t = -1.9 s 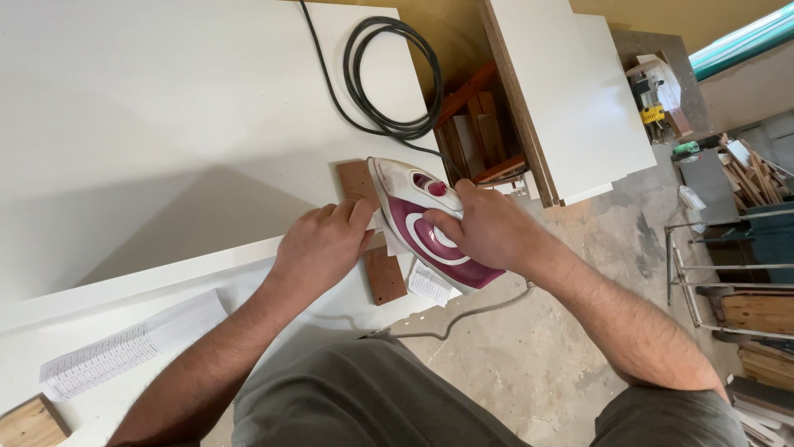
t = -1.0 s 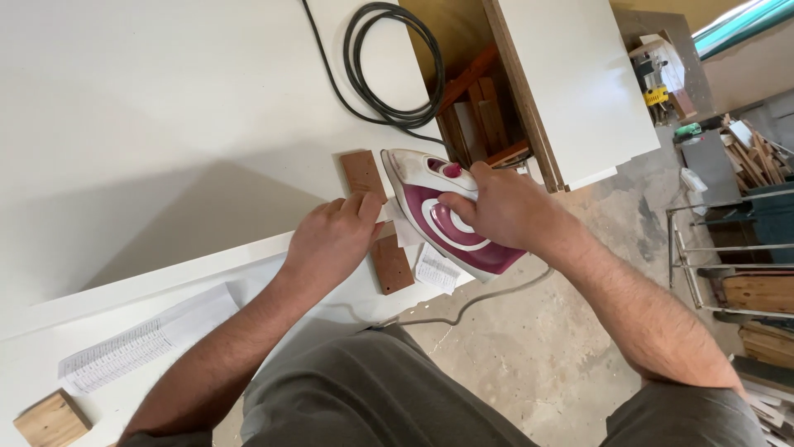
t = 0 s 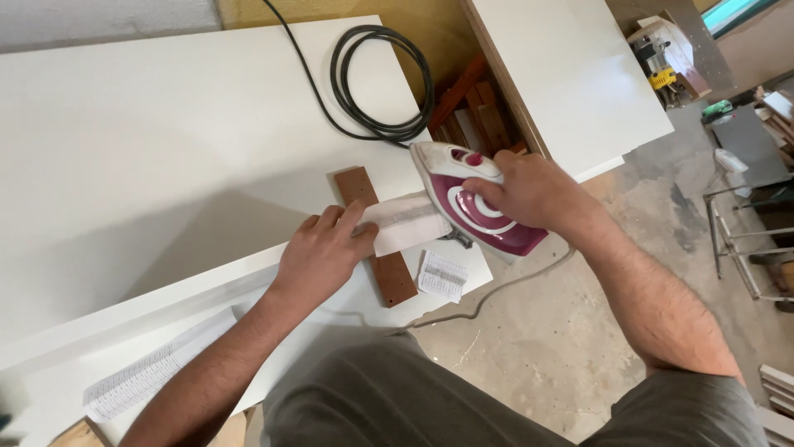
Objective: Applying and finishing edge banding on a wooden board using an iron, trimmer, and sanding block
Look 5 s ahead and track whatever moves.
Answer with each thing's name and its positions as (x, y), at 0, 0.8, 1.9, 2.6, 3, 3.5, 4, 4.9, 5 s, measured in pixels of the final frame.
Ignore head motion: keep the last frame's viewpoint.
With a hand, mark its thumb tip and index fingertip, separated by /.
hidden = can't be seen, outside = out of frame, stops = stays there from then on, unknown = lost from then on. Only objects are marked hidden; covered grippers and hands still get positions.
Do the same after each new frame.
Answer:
purple and white iron: (471, 196) (419, 173) (410, 171) stops
small folded paper: (407, 222) (246, 161) (234, 165) stops
small wooden block: (77, 436) (77, 436) (55, 435) (446, 198) (421, 195) (381, 207) (372, 214) (360, 213) (354, 217)
white notched board: (186, 293) (167, 290) (167, 290) (181, 292) (198, 302) (208, 312) (205, 313) (198, 312) (196, 313)
left hand: (358, 232)/(364, 232) (229, 165)/(231, 167) (61, 414)/(29, 442) (333, 258)/(297, 217) (324, 243)/(290, 256) (325, 240)/(293, 250) stops
right hand: (465, 182)/(500, 184) (419, 193)/(434, 184) (359, 328)/(362, 336) (443, 239)/(430, 177) (422, 224)/(401, 181) (386, 234)/(363, 196) (374, 241)/(353, 198) (359, 245)/(335, 196) (352, 249)/(329, 199)

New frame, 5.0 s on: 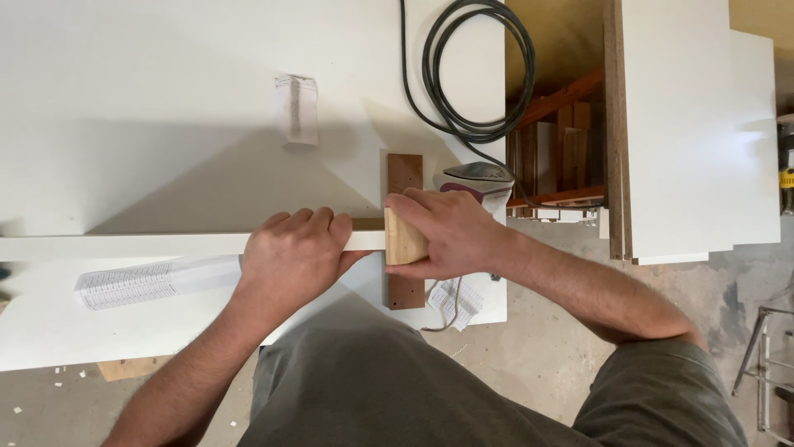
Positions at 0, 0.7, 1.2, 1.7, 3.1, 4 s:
small wooden block: (403, 236) (418, 228) (458, 231) (421, 244) (494, 304) (486, 310)
white notched board: (211, 246) (216, 247) (218, 250) (216, 247) (218, 248) (233, 238)
left hand: (360, 246)/(325, 246) (361, 250)/(326, 248) (364, 248)/(323, 250) (362, 247)/(321, 252) (413, 271)/(435, 245) (117, 310)/(122, 301)
right hand: (388, 270)/(384, 208) (411, 265)/(400, 209) (452, 261)/(448, 211) (415, 269)/(411, 215) (476, 299)/(499, 295) (409, 304)/(407, 297)

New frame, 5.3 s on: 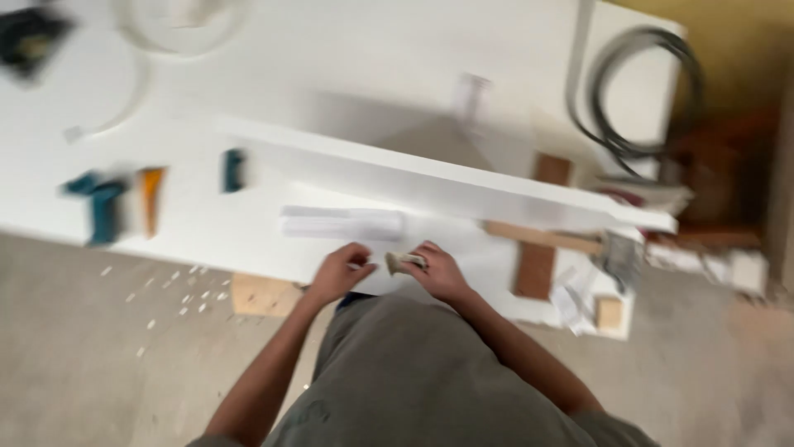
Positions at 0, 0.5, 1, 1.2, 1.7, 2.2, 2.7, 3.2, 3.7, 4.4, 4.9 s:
small wooden block: (608, 313) (608, 313) (614, 305) (626, 326) (634, 323) (645, 319) (625, 320) (625, 318) (619, 287) (678, 208) (673, 201)
sandpaper piece: (403, 263) (460, 284) (527, 296) (521, 264) (554, 304) (548, 281) (551, 285) (553, 285) (550, 265) (602, 195) (588, 193)
left hand: (372, 267)/(367, 252) (485, 277)/(484, 278) (604, 305)/(598, 307) (591, 294)/(583, 282) (652, 333)/(658, 331) (581, 323)/(587, 319) (602, 320)/(597, 321) (614, 315)/(605, 310) (608, 290)/(592, 295) (617, 217)/(636, 220) (617, 211)/(639, 217)
right hand: (402, 263)/(409, 261) (531, 297)/(543, 292) (597, 314)/(626, 308) (617, 342)/(629, 305) (611, 350)/(629, 297) (616, 330)/(670, 308) (610, 322)/(663, 311) (632, 321)/(653, 300) (610, 294)/(625, 287) (664, 227)/(679, 209) (658, 222)/(669, 204)

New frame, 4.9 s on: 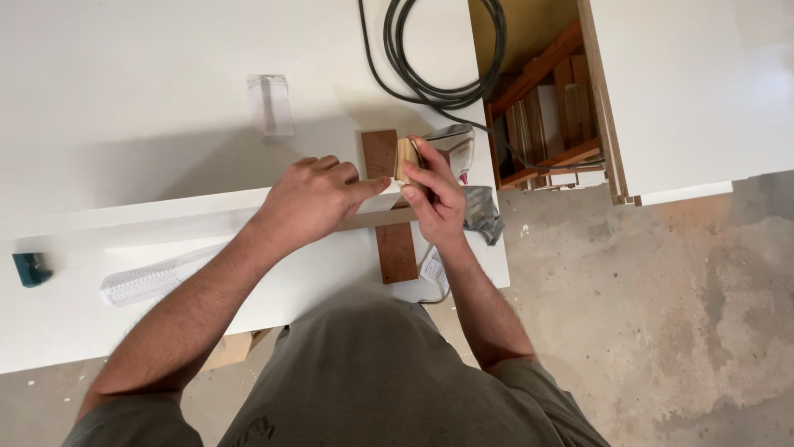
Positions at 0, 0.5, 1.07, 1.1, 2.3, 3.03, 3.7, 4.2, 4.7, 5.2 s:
small wooden block: (407, 160) (423, 157) (417, 162) (419, 160) (417, 167) (419, 161) (411, 162) (417, 173) (415, 167) (413, 165)
sandpaper piece: (399, 161) (415, 158) (412, 162) (414, 162) (410, 168) (412, 162) (406, 163) (412, 174) (410, 168) (406, 167)
right hand: (403, 186)/(404, 164) (418, 182)/(419, 161) (417, 184)/(418, 163) (418, 182)/(420, 161) (414, 187)/(414, 167) (416, 185)/(415, 165) (412, 181)/(410, 162) (418, 192)/(416, 174) (413, 186)/(413, 166) (409, 184)/(409, 164)

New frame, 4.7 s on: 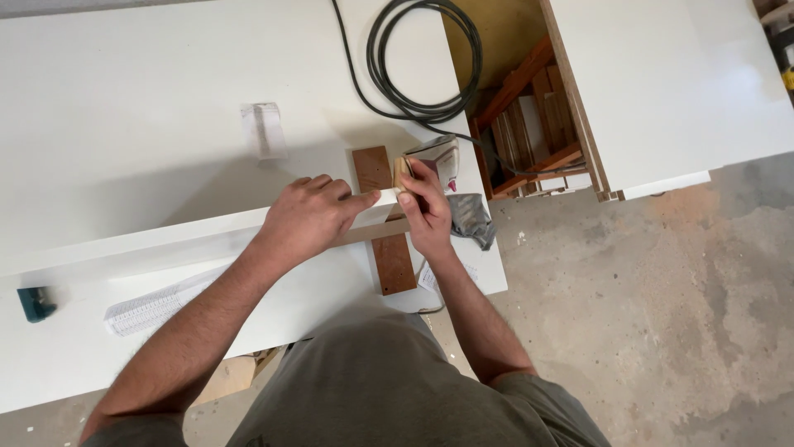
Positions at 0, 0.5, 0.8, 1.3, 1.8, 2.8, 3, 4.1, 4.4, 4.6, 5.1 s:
small wooden block: (402, 174) (400, 171) (402, 172) (486, 263) (485, 265) (506, 251) (506, 251) (487, 282) (490, 281) (497, 255) (415, 181)
sandpaper piece: (397, 175) (394, 174) (396, 174) (482, 262) (478, 262) (519, 259) (519, 259) (492, 275) (494, 274) (511, 246) (438, 180)
white notched board: (192, 242) (193, 243) (193, 242) (195, 247) (195, 252) (181, 246) (181, 246) (169, 243) (166, 248) (151, 247) (160, 244)
left hand: (345, 203)/(370, 201) (346, 202)/(372, 200) (347, 204)/(372, 201) (347, 204)/(372, 196) (338, 199)/(404, 188) (350, 199)/(367, 173) (350, 199)/(367, 174) (377, 202)/(381, 205) (376, 203)/(385, 203) (356, 209)/(367, 201) (340, 205)/(348, 209)
right hand: (403, 194)/(401, 175) (399, 192)/(398, 173) (403, 192)/(400, 174) (478, 266)/(489, 254) (478, 266)/(490, 255) (398, 185)/(397, 193) (398, 185)/(399, 193) (475, 296)/(498, 286) (481, 292)/(495, 282) (489, 273)/(499, 252) (403, 206)/(407, 178)

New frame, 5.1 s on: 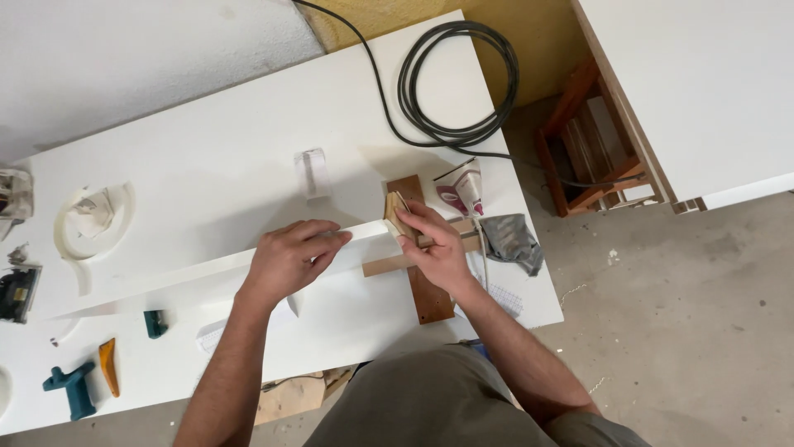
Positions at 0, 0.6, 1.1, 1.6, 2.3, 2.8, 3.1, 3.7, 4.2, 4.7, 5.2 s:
small wooden block: (398, 215) (412, 229) (481, 306) (528, 301) (525, 307) (525, 307) (525, 307) hidden hidden hidden hidden
sandpaper piece: (391, 217) (397, 232) (467, 307) (514, 298) (472, 340) (472, 340) hidden hidden hidden hidden hidden
long printed paper sheet: (221, 332) (221, 332) (221, 332) (221, 332) (146, 337) (110, 257) stops
white notched board: (223, 278) (226, 278) (255, 271) (255, 271) (255, 271) (232, 273) (240, 271) (250, 274) (242, 271) (206, 321) (264, 351)
left hand: (336, 242)/(342, 245) (339, 248)/(347, 247) (468, 301)/(472, 264) (348, 331)/(346, 325) (149, 350)/(153, 336) (86, 294)/(95, 285) (68, 318)/(87, 314) (71, 316)/(84, 291) (34, 318)/(50, 285) outside (83, 417)/(115, 396)
right hand: (401, 238)/(400, 211) (417, 245)/(417, 221) (501, 304)/(492, 280) (524, 311)/(535, 294) (384, 338)/(395, 345) (390, 284)/(409, 263) (408, 253)/(416, 240) (414, 253)/(415, 228) (403, 253)/(411, 232) (371, 251)/(361, 227) (181, 342)/(219, 304)

